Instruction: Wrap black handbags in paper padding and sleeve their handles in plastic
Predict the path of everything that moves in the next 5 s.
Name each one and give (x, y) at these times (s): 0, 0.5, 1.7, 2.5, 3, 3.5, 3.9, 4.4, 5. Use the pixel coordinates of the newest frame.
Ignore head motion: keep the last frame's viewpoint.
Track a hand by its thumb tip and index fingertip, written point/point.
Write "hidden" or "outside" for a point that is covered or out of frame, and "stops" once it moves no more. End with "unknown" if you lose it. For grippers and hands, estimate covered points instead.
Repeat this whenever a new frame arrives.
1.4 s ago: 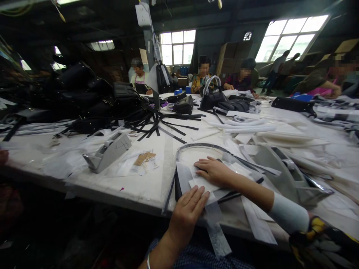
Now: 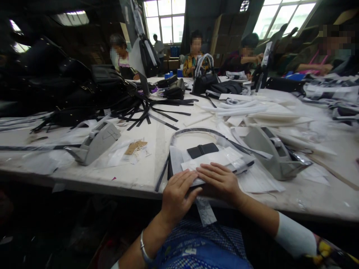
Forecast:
translucent white wrapping strip: (205, 209) (205, 211) (194, 169) (191, 164) (191, 168) stops
left hand: (197, 188)/(198, 173) (192, 184)/(200, 177) (189, 183)/(194, 178) (186, 181)/(193, 170) (187, 181)/(194, 171) (187, 181)/(194, 171) (188, 181)/(195, 171) (189, 180)/(195, 170) (185, 181)/(194, 172)
right hand: (203, 183)/(196, 174) (211, 211)/(199, 204) (196, 164)/(190, 165) (188, 154)/(189, 151) (294, 144)/(296, 150) (302, 143)/(300, 147) (323, 177)/(318, 177) (314, 183)/(316, 183) (213, 174)/(210, 179)

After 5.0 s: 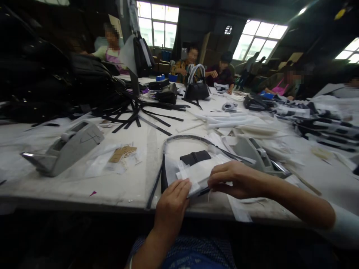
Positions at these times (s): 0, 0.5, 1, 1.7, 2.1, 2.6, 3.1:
left hand: (181, 194)/(192, 183) (184, 191)/(190, 184) (187, 191)/(192, 183) (188, 193)/(192, 185) (184, 197)/(190, 185) (188, 199)/(190, 185) (182, 200)/(193, 190)
right hand: (215, 188)/(212, 193) (187, 171)/(186, 175) (181, 172)/(181, 166) (176, 166)/(172, 158) (176, 167)/(179, 164) (180, 177)/(170, 157) (187, 152)/(185, 149)

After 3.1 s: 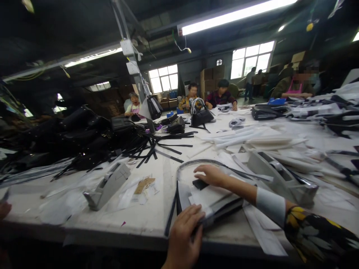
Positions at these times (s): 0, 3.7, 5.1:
black handbag wrapped in white paper: (209, 199) (195, 171) (194, 186)
left hand: (196, 225)/(203, 214) (164, 146)/(175, 152) (187, 144)/(190, 149)
right hand: (196, 176)/(194, 173) (228, 117)/(224, 116) (204, 155)/(199, 152)

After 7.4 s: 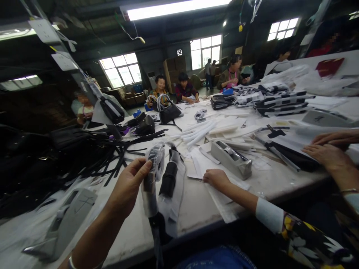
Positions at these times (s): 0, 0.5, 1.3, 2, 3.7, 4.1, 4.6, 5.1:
black handbag wrapped in white paper: (169, 193) (167, 198) (166, 201) (162, 205) (177, 193) (168, 213) (177, 198) (176, 195)
narrow paper strip: (195, 177) (174, 169) (156, 163) (150, 162) (152, 166) (153, 170) (155, 174) (156, 172)
left hand: (152, 162)/(153, 161) (153, 162)/(157, 158) (153, 163)/(157, 157) (151, 162)/(126, 148) (161, 179)/(145, 160) (153, 174)/(155, 164) (161, 171)/(151, 163) (161, 170)/(151, 163)
right hand: (205, 179)/(207, 182) (185, 173)/(186, 178) (154, 159)/(154, 166) (163, 166)/(156, 163) unknown

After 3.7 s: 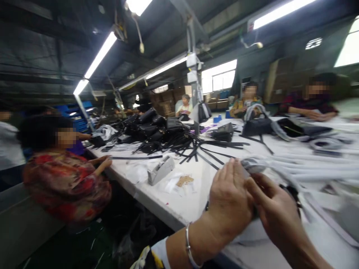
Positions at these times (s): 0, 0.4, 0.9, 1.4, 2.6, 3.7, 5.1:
black handbag wrapped in white paper: (266, 213) (247, 221) (260, 217) (259, 214) (240, 214) (245, 215) (247, 197)
narrow paper strip: (245, 170) (246, 175) (246, 179) (246, 178) (246, 178) (251, 184) (245, 165)
left hand: (249, 187)/(239, 162) (249, 177)/(248, 170) (258, 180)/(241, 167) (256, 179)/(241, 168) (252, 179)/(244, 171) (253, 184)/(249, 179) (223, 190)/(221, 173)

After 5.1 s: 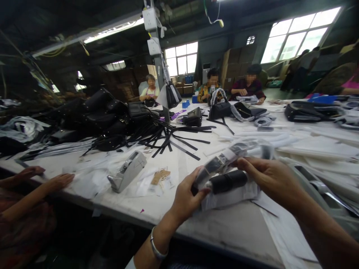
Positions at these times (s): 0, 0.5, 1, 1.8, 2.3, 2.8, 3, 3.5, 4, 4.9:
brown cardboard hang tag: (161, 176) (163, 176) (160, 176) (244, 186) (298, 213) (302, 252) (271, 239) (232, 208) (231, 200) (212, 186)
left hand: (209, 188)/(203, 167) (165, 172)/(165, 172) (167, 160)/(166, 162) (230, 152)/(224, 152) (270, 162)/(273, 149) (246, 172)/(245, 164) (213, 166)/(211, 164) (215, 184)/(218, 176) (202, 168)/(199, 173) (214, 181)/(216, 171)
right hand: (238, 163)/(231, 165) (240, 209)/(235, 202) (230, 209)/(223, 206) (215, 185)/(219, 154) (245, 204)/(246, 172) (256, 200)/(238, 195) (234, 193)/(226, 199) (210, 177)/(204, 184) (220, 191)/(212, 180) (209, 179)/(208, 153)

